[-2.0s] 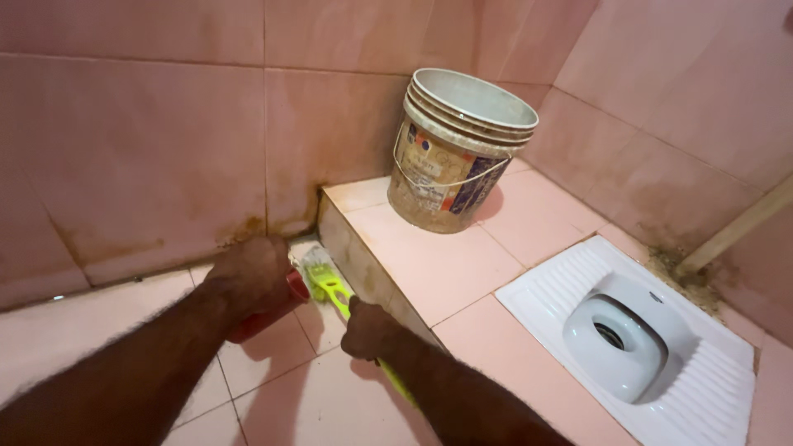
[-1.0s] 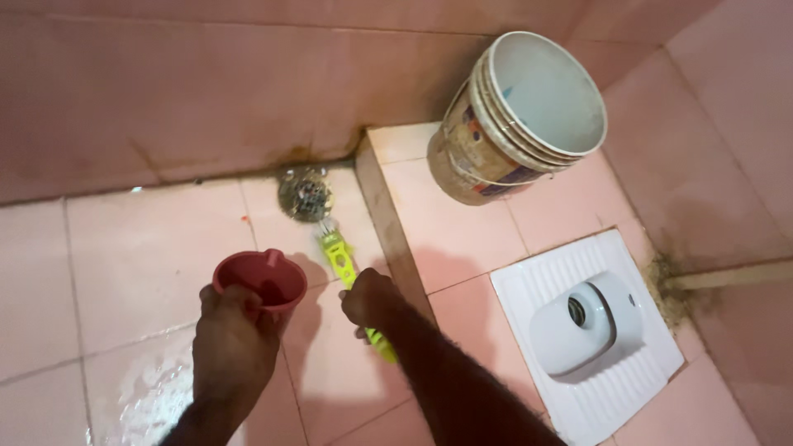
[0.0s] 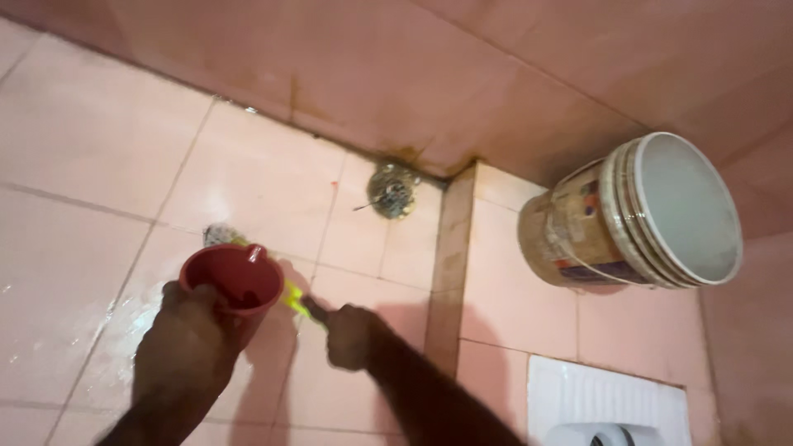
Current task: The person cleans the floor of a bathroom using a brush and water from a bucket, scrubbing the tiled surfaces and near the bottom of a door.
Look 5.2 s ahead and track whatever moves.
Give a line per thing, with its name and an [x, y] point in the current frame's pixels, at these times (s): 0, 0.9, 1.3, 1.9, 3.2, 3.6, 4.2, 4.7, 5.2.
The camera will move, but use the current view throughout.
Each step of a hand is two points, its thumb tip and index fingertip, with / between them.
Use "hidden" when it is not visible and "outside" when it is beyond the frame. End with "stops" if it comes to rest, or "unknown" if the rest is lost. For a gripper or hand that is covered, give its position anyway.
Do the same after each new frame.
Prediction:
red plastic mug: [233, 287] [117, 355] [353, 297] [777, 181] [570, 271] [639, 253] outside [429, 157] outside
neon yellow-green long-handled scrub brush: [301, 304] [320, 295] [488, 277] [589, 225] [604, 214] [596, 202] [589, 191] [467, 195] [184, 276]
left hand: [246, 313]/[218, 313] [121, 383]/[86, 379] [349, 331]/[332, 317] [744, 223]/[756, 189] [573, 271]/[571, 254] [650, 277]/[644, 265] [792, 194]/[786, 178] [433, 222]/[414, 203] outside
right hand: [342, 347]/[315, 291] [318, 329]/[329, 276] [507, 301]/[510, 290] [619, 266]/[623, 268] [617, 252]/[621, 239] [622, 246]/[618, 253] [617, 237]/[613, 225] [458, 206]/[494, 205] [185, 303]/[228, 306]

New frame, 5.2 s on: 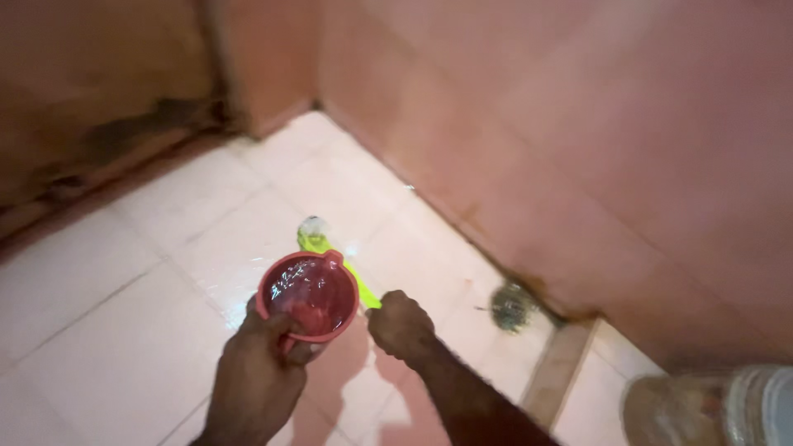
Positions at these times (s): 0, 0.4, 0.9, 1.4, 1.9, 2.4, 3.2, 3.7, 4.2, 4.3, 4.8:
red plastic mug: [309, 297] [117, 335] outside outside outside outside outside [17, 256] [66, 237] [74, 238] [79, 222]
neon yellow-green long-handled scrub brush: [368, 297] [223, 313] [43, 347] [42, 342] outside outside [105, 254] [123, 237] [161, 223] [170, 217] [155, 217]
left hand: [311, 344]/[310, 311] [138, 378]/[120, 368] outside outside outside outside outside [22, 215]/outside [63, 222]/[37, 219] [85, 223]/[48, 217] [97, 212]/[55, 210]
right hand: [365, 313]/[381, 324] [226, 324]/[243, 314] [55, 358]/[84, 340] [77, 354]/[61, 317] [22, 319]/[22, 298] [20, 313]/[21, 289] [123, 275]/[111, 243] [141, 261]/[126, 234] [173, 239]/[172, 218] [178, 238]/[180, 214] [164, 230]/[162, 213]

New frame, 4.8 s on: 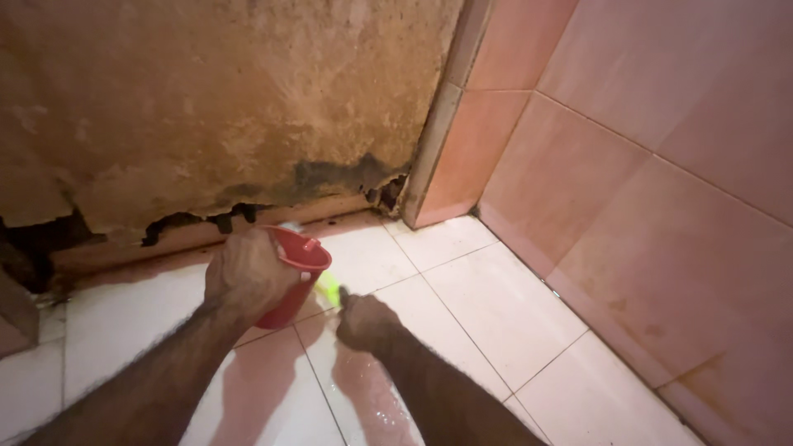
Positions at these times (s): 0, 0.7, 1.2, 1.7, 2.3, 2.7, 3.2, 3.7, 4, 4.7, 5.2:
red plastic mug: [287, 278] [285, 297] [263, 295] [267, 286] [252, 297] [212, 299] [150, 319] [142, 300] [196, 307] [339, 281] [357, 289]
neon yellow-green long-handled scrub brush: [338, 299] [365, 299] [330, 298] [333, 283] [332, 305] [281, 319] [236, 325] [276, 303] [340, 309] [408, 314] [389, 337]
left hand: [311, 270]/[271, 258] [304, 277]/[270, 277] [287, 286]/[248, 273] [282, 281]/[251, 271] [262, 284]/[235, 274] [235, 281]/[196, 279] [183, 298]/[155, 308] [222, 295]/[202, 279] [259, 293]/[249, 280] [368, 276]/[327, 260] [385, 274]/[350, 262]
right hand: [344, 316]/[344, 297] [363, 321]/[367, 294] [346, 321]/[345, 296] [344, 302]/[348, 278] [340, 325]/[344, 299] [298, 340]/[302, 319] [258, 344]/[256, 308] [282, 332]/[284, 302] [340, 334]/[341, 303] [398, 339]/[410, 304] [411, 367]/[407, 320]

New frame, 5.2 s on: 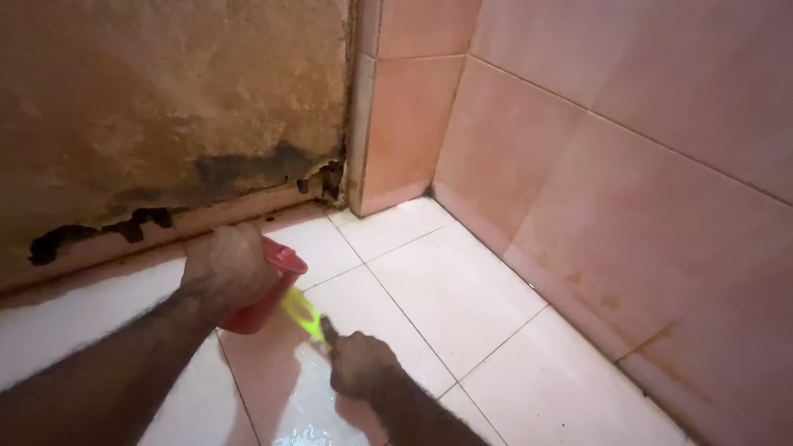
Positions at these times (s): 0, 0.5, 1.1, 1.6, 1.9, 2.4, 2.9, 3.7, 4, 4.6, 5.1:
red plastic mug: [263, 287] [265, 285] [272, 270] [266, 280] [251, 270] [184, 223] [244, 241] [259, 241] [273, 246] [271, 262] [271, 276]
neon yellow-green long-handled scrub brush: [322, 334] [387, 308] [375, 305] [343, 324] [353, 313] [301, 298] [311, 279] [353, 280] [348, 300] [367, 333] [354, 310]
left hand: [293, 268]/[256, 258] [292, 271]/[252, 256] [290, 258]/[262, 241] [292, 257]/[263, 243] [273, 250]/[252, 240] [246, 244]/[233, 225] [268, 246]/[252, 225] [280, 238]/[259, 233] [295, 249]/[271, 238] [291, 254]/[286, 235] [286, 253]/[284, 242]
right hand: [345, 365]/[344, 313] [381, 331]/[396, 294] [373, 340]/[382, 304] [355, 358]/[361, 312] [354, 347]/[368, 309] [303, 328]/[311, 286] [315, 309]/[326, 283] [364, 323]/[364, 284] [352, 315]/[361, 314] [367, 330]/[390, 358] [352, 344]/[364, 313]

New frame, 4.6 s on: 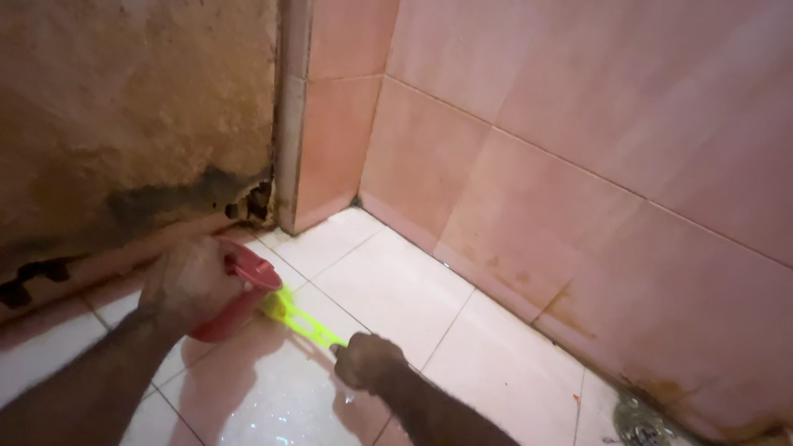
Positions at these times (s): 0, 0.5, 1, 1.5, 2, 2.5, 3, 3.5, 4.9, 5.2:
red plastic mug: [235, 292] [238, 307] [142, 270] [208, 298] [235, 307] [249, 302] [272, 301] [279, 299] [324, 286] [297, 280]
neon yellow-green long-handled scrub brush: [335, 343] [317, 325] [319, 316] [296, 333] [313, 323] [340, 319] [359, 325] [339, 323] [343, 302] [384, 311]
left hand: [257, 281]/[245, 263] [253, 281]/[245, 271] [222, 282]/[203, 265] [232, 276]/[192, 266] [257, 290]/[234, 269] [276, 299]/[252, 281] [299, 301]/[272, 283] [313, 285]/[288, 275] [349, 267]/[324, 273] [309, 265]/[296, 246]
right hand: [336, 341]/[360, 361] [323, 356]/[326, 326] [329, 353]/[324, 323] [324, 377]/[299, 330] [335, 358]/[326, 316] [349, 364]/[340, 312] [353, 360]/[362, 312] [375, 358]/[350, 314] [345, 334]/[347, 292] [370, 330]/[383, 295]

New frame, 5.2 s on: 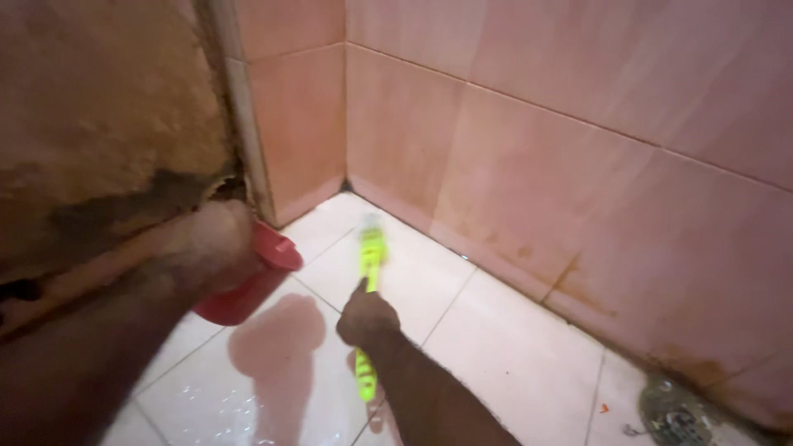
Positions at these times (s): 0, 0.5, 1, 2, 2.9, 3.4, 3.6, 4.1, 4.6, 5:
red plastic mug: [250, 275] [270, 261] [306, 249] [292, 279] [301, 276] [285, 287] [287, 290] [267, 261] [239, 191] [241, 212]
neon yellow-green long-handled scrub brush: [369, 297] [332, 298] [383, 296] [359, 316] [395, 308] [372, 312] [393, 312] [363, 310] [335, 308] [321, 273]
left hand: [259, 259]/[248, 238] [294, 246]/[263, 242] [329, 238]/[306, 242] [305, 259]/[299, 242] [314, 264]/[309, 244] [296, 275]/[293, 253] [296, 278]/[297, 257] [314, 254]/[294, 229] [285, 204]/[290, 198] [282, 220]/[276, 202]
right hand: [353, 319]/[368, 281] [352, 330]/[336, 284] [375, 330]/[387, 283] [378, 355]/[368, 309] [388, 339]/[394, 312] [386, 356]/[371, 308] [385, 344]/[396, 300] [367, 348]/[363, 301] [341, 346]/[337, 302] [328, 302]/[330, 266]

